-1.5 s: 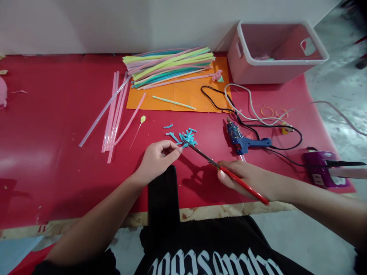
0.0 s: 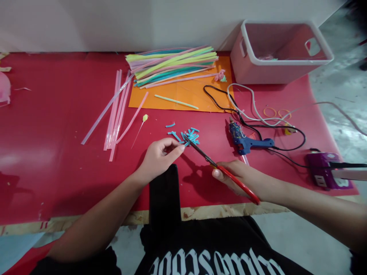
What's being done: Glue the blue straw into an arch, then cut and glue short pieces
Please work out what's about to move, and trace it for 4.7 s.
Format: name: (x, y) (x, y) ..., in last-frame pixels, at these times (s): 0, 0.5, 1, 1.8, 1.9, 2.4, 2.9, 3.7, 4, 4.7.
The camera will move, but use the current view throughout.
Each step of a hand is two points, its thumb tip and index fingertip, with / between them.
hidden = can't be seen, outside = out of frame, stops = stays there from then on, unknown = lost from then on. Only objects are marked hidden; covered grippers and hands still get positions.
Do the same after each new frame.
scissors with red and yellow handles: (216, 165) (218, 165) (218, 166) (218, 166) (218, 166) (218, 164) (222, 161) (201, 84) (200, 84) (204, 83)
short curved blue straw piece: (186, 144) (186, 145) (187, 146) (187, 146) (187, 145) (205, 135) (226, 124) hidden hidden hidden
left hand: (184, 147)/(180, 153) (183, 147)/(180, 154) (184, 149)/(183, 154) (183, 148)/(182, 154) (183, 147)/(181, 154) (176, 137)/(180, 146) (176, 138)/(178, 145) (199, 145)/(204, 131) (194, 148)/(199, 147) (204, 151)/(207, 147)
right hand: (208, 175)/(226, 183) (210, 174)/(227, 182) (211, 174)/(226, 184) (209, 174)/(226, 182) (209, 174)/(227, 181) (210, 173)/(230, 180) (216, 170)/(231, 179) (206, 89)/(206, 80) (211, 101)/(207, 96) (262, 142)/(255, 140)

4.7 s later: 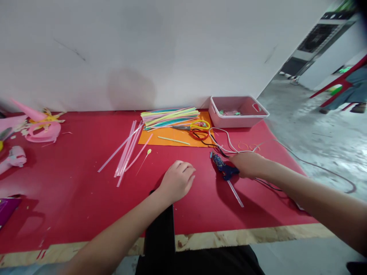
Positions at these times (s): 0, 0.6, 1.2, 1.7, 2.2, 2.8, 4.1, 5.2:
blue hot glue gun: (224, 168) (232, 168) (216, 190) (216, 190) (216, 190) (216, 190) (216, 190) (214, 176)
short curved blue straw piece: hidden hidden (176, 149) (188, 163) (195, 170) (196, 174) (197, 172) (193, 168)
left hand: (194, 176)/(197, 173) (214, 153)/(210, 147) (175, 153)/(171, 154) (187, 167)/(178, 166) (192, 172)/(193, 173) (194, 179)/(193, 185) (195, 175)/(194, 180) (193, 172)/(191, 178)
right hand: (242, 170)/(236, 168) (250, 172)/(243, 168) (219, 172)/(216, 168) (187, 164)/(186, 161) (197, 168)/(195, 168) (198, 174)/(196, 174) (200, 170)/(198, 166) (232, 177)/(219, 171)

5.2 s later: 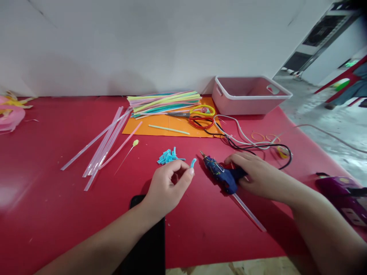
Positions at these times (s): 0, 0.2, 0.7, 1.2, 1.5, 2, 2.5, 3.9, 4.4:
blue hot glue gun: (224, 176) (224, 168) (234, 188) (236, 188) stops
right hand: (246, 177)/(228, 168) (241, 173)/(228, 162) (227, 190)/(225, 178) (226, 188)/(225, 179) (227, 188)/(225, 179) (228, 190)/(225, 179) (228, 193)/(224, 179) (226, 187)/(224, 177) (230, 188)/(227, 177)

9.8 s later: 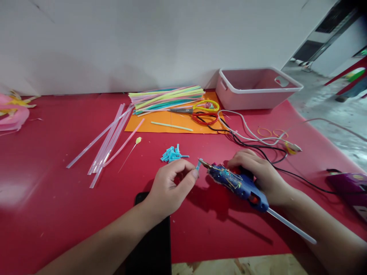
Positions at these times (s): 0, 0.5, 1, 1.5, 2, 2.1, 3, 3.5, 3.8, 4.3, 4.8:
blue hot glue gun: (238, 186) (227, 177) (219, 180) (219, 180) (219, 180) (219, 180) (219, 180) (222, 186) (221, 181) (242, 183) (238, 187)
short curved blue straw piece: (199, 164) (199, 162) (215, 182) (215, 185) (215, 185) (215, 186) (208, 177) (197, 158) (194, 156) (195, 158) (200, 161)
left hand: (196, 170)/(194, 181) (196, 170)/(195, 179) (210, 187)/(207, 195) (210, 189)/(209, 194) (209, 190)/(207, 195) (208, 191)/(204, 198) (201, 184)/(198, 193) (195, 166)/(193, 172) (193, 162)/(190, 169) (194, 166)/(189, 171) (197, 170)/(193, 175)
right hand: (230, 184)/(229, 174) (238, 177)/(225, 169) (221, 184)/(223, 178) (220, 184)/(217, 185) (219, 184)/(219, 184) (219, 185)/(219, 186) (231, 174)/(233, 178) (239, 181)/(223, 171) (243, 179)/(222, 170) (233, 175)/(234, 175) (228, 183)/(228, 178)

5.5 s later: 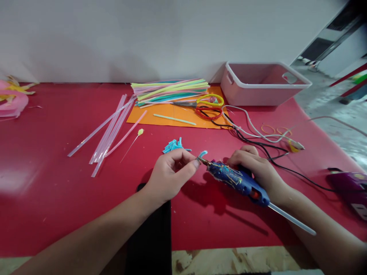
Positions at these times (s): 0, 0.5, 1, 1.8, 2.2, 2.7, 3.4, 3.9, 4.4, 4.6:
blue hot glue gun: (239, 181) (239, 180) (240, 180) (252, 180) (240, 182) (240, 180) (242, 181) (243, 179) (248, 178) (247, 182)
right hand: (228, 179)/(229, 173) (228, 174)/(230, 172) (231, 173)/(232, 171) (236, 168)/(237, 171) (228, 177)/(230, 174) (229, 174)/(229, 172) (232, 173)/(233, 171) (233, 169)/(234, 170) (238, 166)/(238, 169) (236, 169)/(236, 172)

